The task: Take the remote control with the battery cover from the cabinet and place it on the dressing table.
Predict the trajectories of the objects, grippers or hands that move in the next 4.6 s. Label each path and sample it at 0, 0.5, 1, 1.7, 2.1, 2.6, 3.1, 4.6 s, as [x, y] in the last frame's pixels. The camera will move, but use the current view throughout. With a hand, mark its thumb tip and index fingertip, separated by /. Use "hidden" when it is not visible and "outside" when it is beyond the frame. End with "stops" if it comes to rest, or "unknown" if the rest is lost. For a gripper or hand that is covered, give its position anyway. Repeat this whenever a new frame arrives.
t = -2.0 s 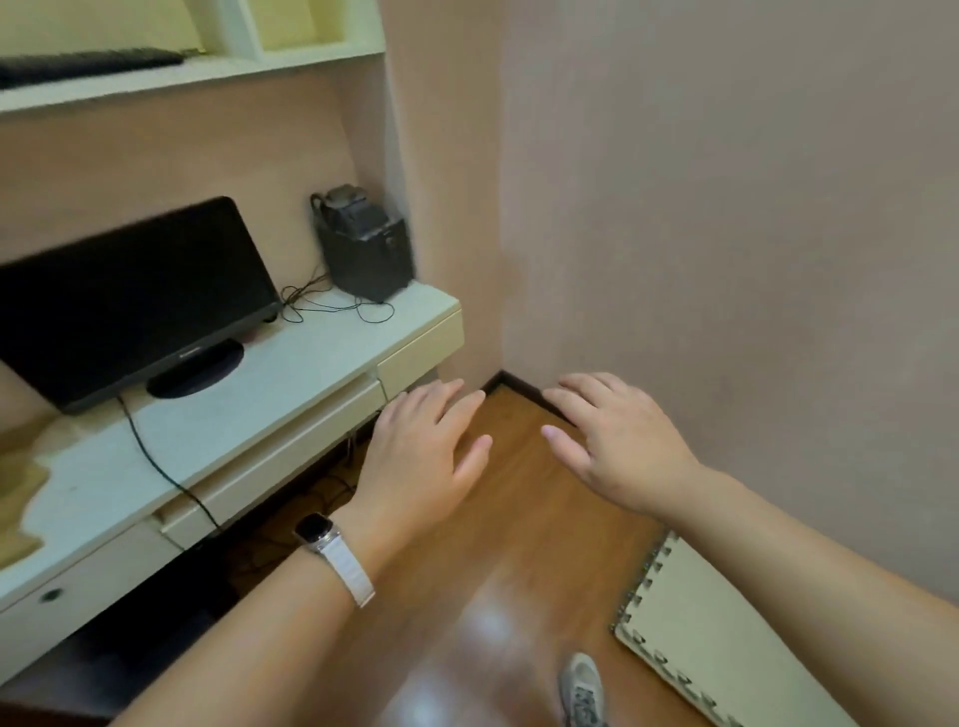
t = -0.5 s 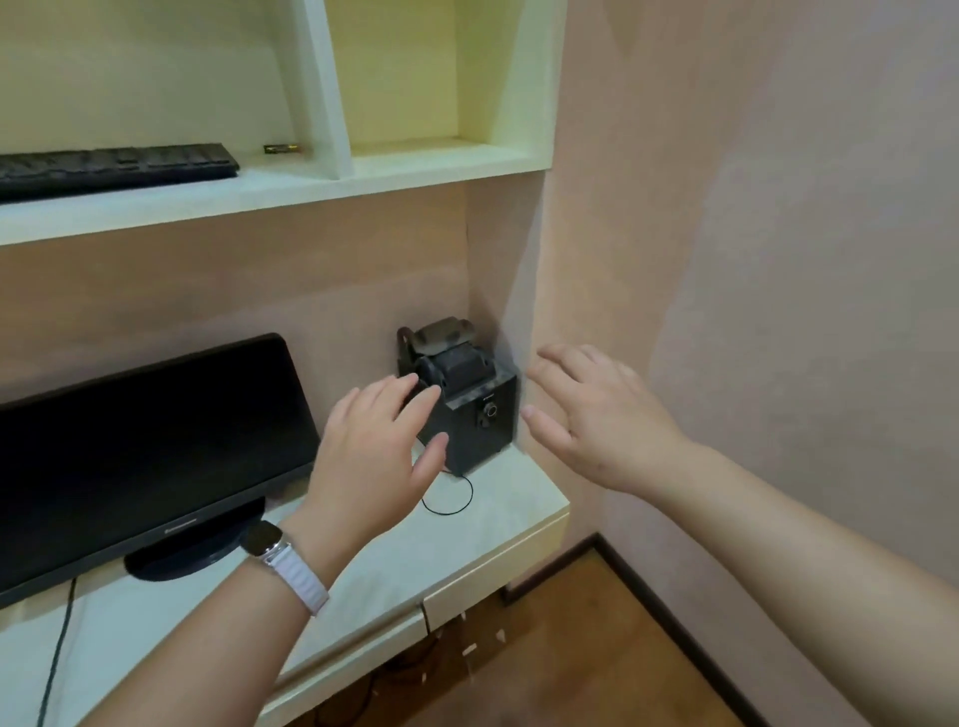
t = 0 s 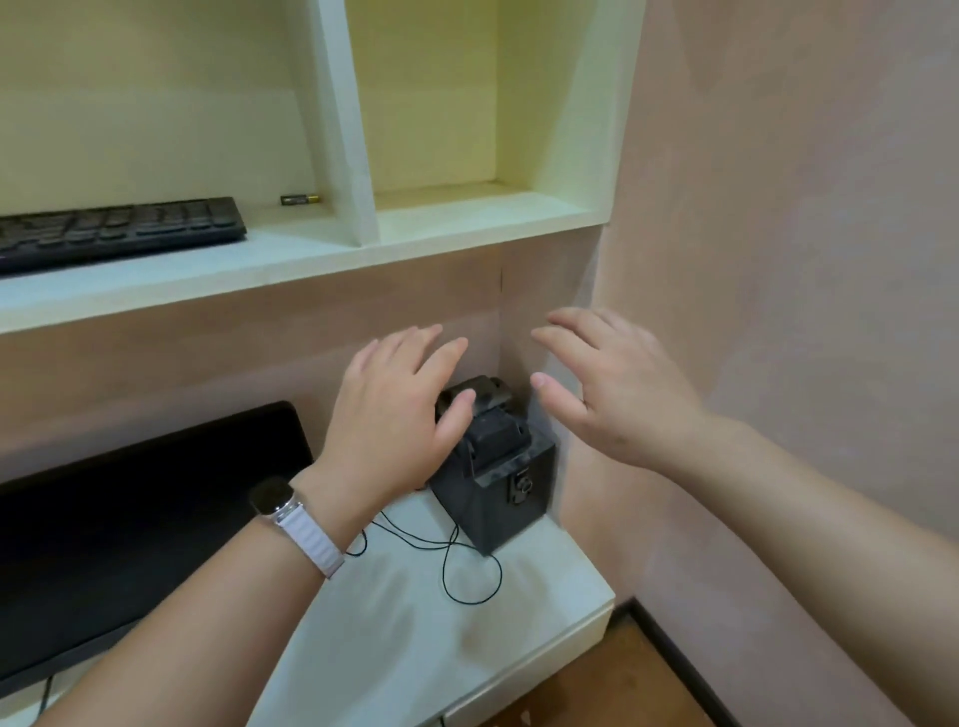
white remote control with exposed batteries: hidden outside outside outside outside outside outside [583, 251]
white power bank: hidden outside outside outside outside outside outside [651, 288]
left hand: [460, 393]/[449, 348] [511, 191]/[487, 148] outside outside outside outside outside [579, 256]/[564, 242]
right hand: [539, 373]/[542, 339] [570, 182]/[558, 157] outside outside outside outside outside [645, 291]/[666, 275]

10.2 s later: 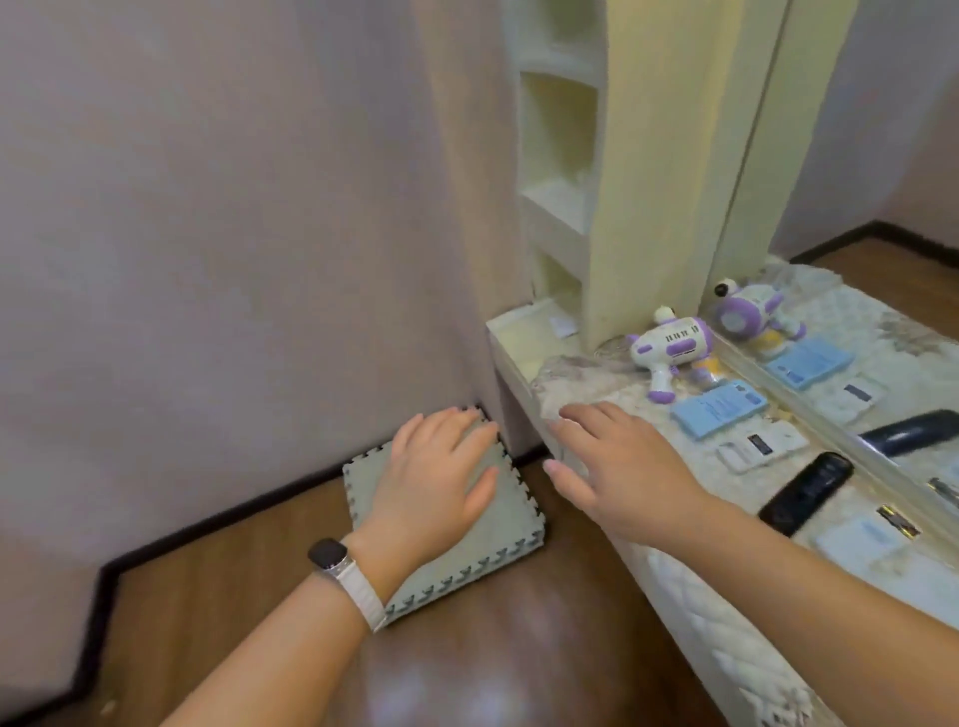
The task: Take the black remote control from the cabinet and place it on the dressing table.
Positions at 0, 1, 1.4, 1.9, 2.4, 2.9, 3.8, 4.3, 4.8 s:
left hand: [488, 469]/[485, 433] outside outside outside outside outside unknown
right hand: [550, 463]/[555, 435] outside outside outside outside outside unknown

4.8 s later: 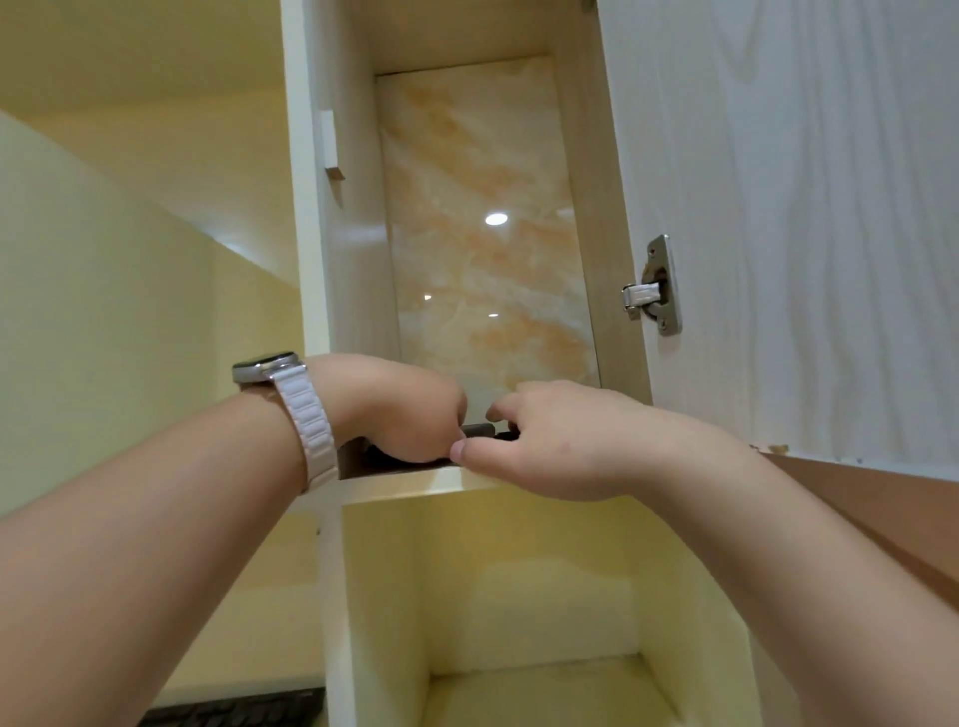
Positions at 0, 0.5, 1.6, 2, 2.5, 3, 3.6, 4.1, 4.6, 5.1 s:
flat black power bank: [420, 454] [499, 475] outside outside outside hidden hidden hidden hidden hidden
slim black remote control: [506, 435] [558, 445] [691, 689] outside hidden hidden hidden hidden hidden hidden
left hand: [454, 440]/[445, 440] [477, 451]/[467, 467] [499, 722]/outside outside outside unknown
right hand: [449, 446]/[498, 450] [551, 445]/[547, 444] outside outside unknown

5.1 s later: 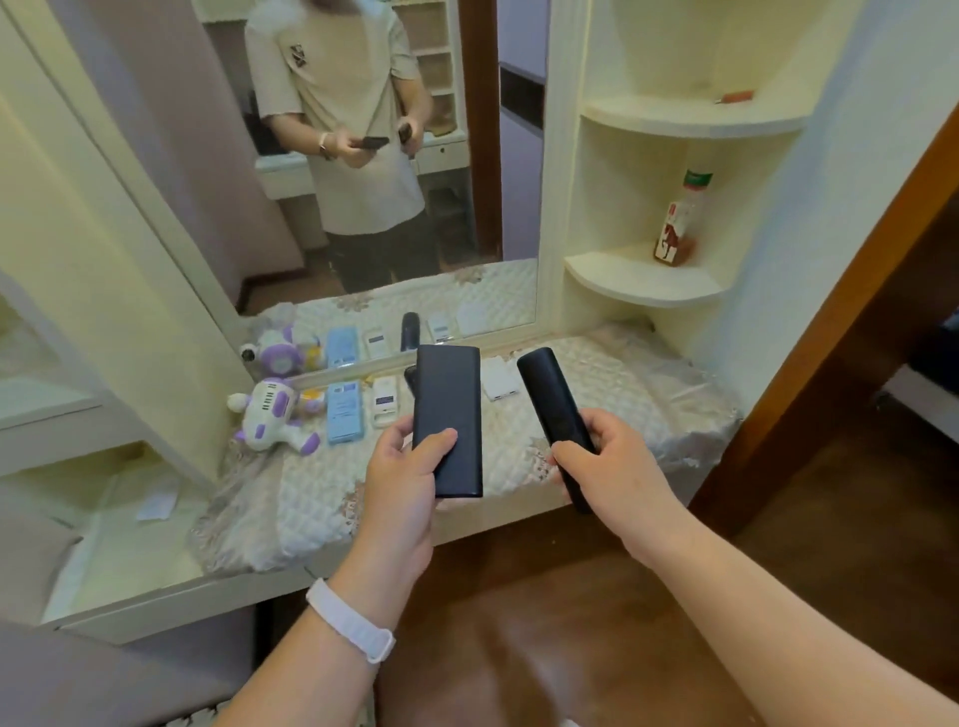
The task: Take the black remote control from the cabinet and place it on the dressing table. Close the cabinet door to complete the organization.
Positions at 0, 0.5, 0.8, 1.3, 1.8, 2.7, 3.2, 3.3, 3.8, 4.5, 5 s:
flat black power bank: [448, 420] [494, 389] [512, 367] [525, 385] [532, 397] [530, 381] [530, 381] hidden hidden hidden hidden
slim black remote control: [559, 426] [601, 347] [584, 320] [572, 329] [563, 341] [567, 336] hidden hidden hidden hidden hidden
left hand: [448, 429]/[430, 408] [511, 367]/[496, 360] [519, 338]/[508, 330] [529, 349]/[519, 346] [536, 362]/[531, 360] [488, 393]/[466, 387] [425, 683]/[376, 684] outside outside unknown
right hand: [554, 448]/[552, 435] [593, 373]/[592, 362] [581, 342]/[582, 333] [571, 346]/[573, 342] [562, 360]/[564, 359] [506, 373]/[498, 370] [421, 606]/[391, 590] [418, 713]/[376, 692] outside unknown

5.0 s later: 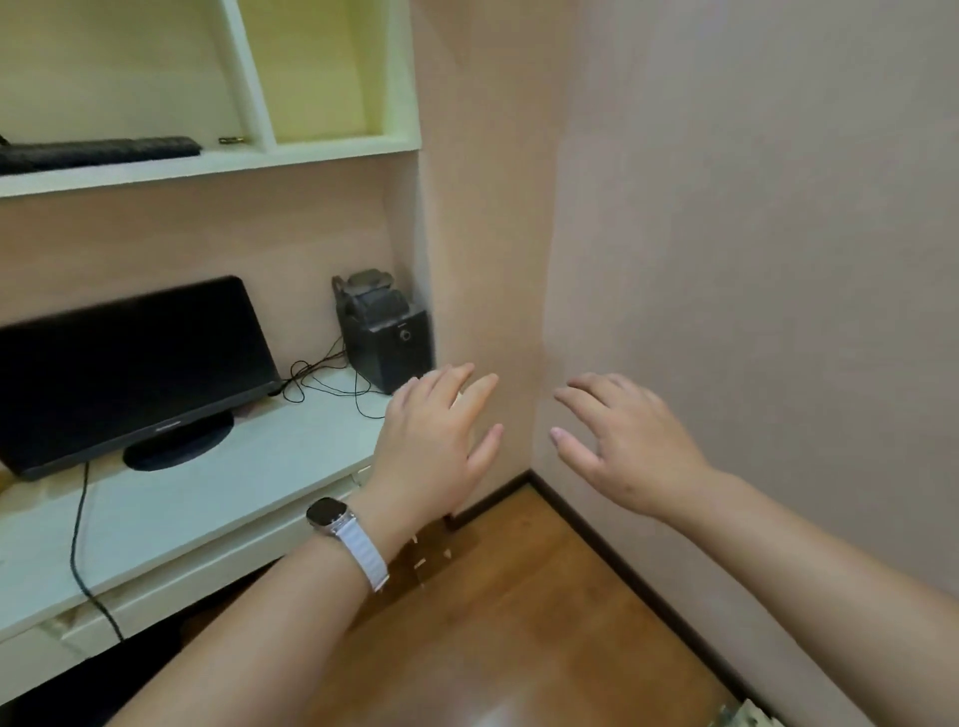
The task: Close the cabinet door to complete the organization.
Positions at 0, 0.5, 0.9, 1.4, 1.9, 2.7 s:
left hand: [494, 425]/[486, 381] [395, 261]/[389, 231] [408, 192]/[398, 167] [397, 111]/[384, 88] [317, 24]/outside [284, 13]/outside
right hand: [556, 429]/[562, 399] [485, 265]/[495, 252] [484, 185]/[485, 175] [467, 88]/[464, 68] outside outside

